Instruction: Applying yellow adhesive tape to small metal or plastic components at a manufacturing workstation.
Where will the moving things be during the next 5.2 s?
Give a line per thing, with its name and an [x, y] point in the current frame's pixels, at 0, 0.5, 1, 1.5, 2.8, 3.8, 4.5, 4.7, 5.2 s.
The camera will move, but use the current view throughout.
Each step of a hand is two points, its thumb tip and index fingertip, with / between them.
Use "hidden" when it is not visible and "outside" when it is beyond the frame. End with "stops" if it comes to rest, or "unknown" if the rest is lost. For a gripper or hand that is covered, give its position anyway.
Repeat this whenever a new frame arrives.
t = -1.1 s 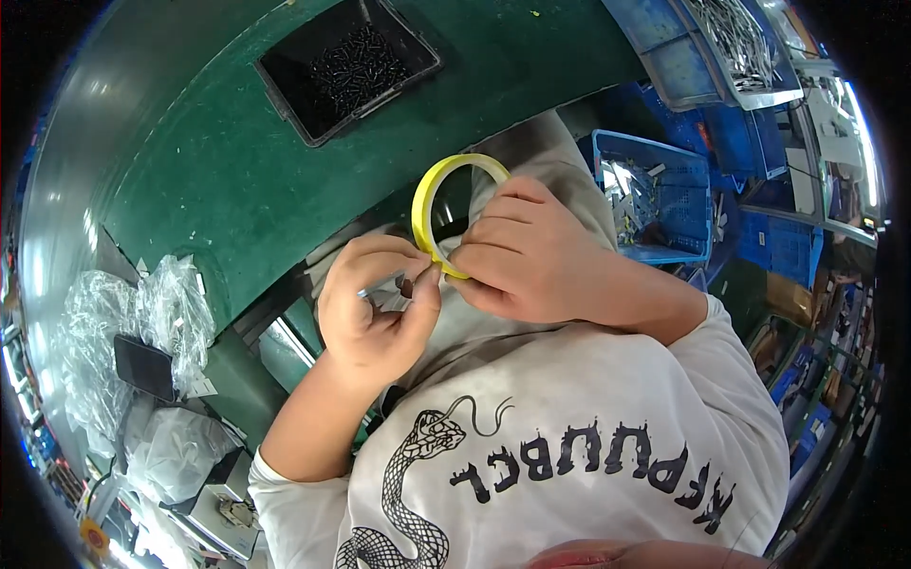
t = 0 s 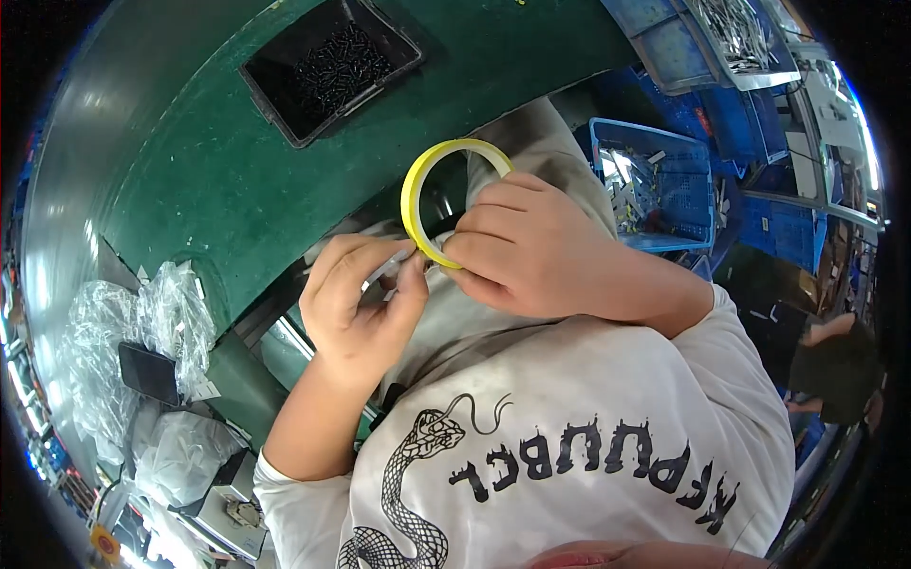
yellow tape roll: [458, 203] [460, 207] [461, 209] [477, 192] [466, 208] [475, 197] [465, 225] [469, 224] [472, 217]
small flat silver component: [384, 272] [402, 277] [415, 280] [387, 280] [410, 271] [413, 266] [372, 224] [399, 230] [421, 234]
left hand: [414, 262]/[404, 245] [410, 261]/[405, 243] [407, 262]/[409, 251] [416, 260]/[407, 245] [423, 261]/[414, 241] [426, 272]/[418, 259] [406, 222]/[392, 218] [428, 233]/[406, 223] [423, 236]/[427, 246]
right hand: [465, 270]/[456, 251] [466, 270]/[459, 252] [471, 269]/[466, 258] [480, 256]/[475, 236] [471, 271]/[471, 256] [470, 252]/[459, 225] [460, 244]/[451, 235] [460, 240]/[454, 234] [455, 233]/[456, 231]

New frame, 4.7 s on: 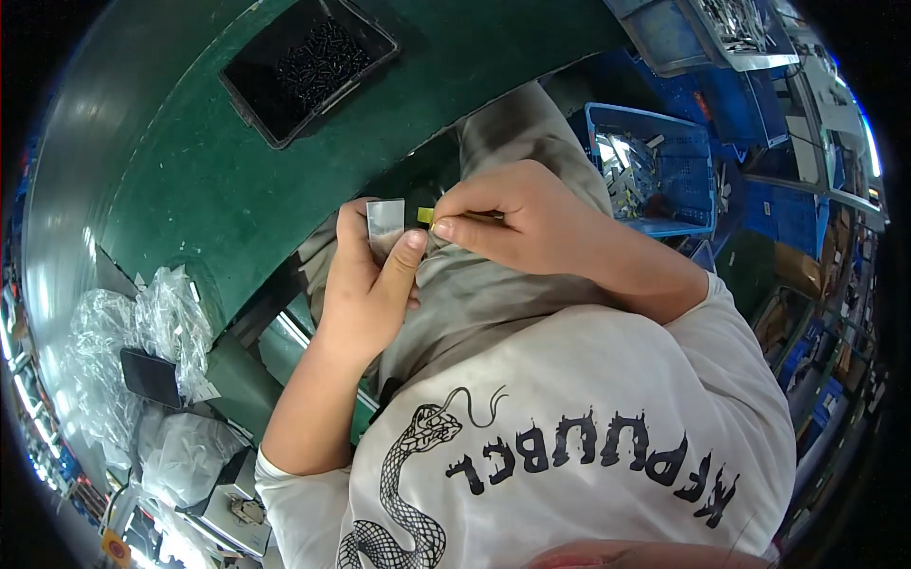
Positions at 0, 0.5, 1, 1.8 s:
small flat silver component: [386, 225] [409, 228] stops
left hand: [415, 227]/[393, 217] [410, 230]/[416, 239] [413, 232]/[418, 239] [420, 234]/[405, 239]

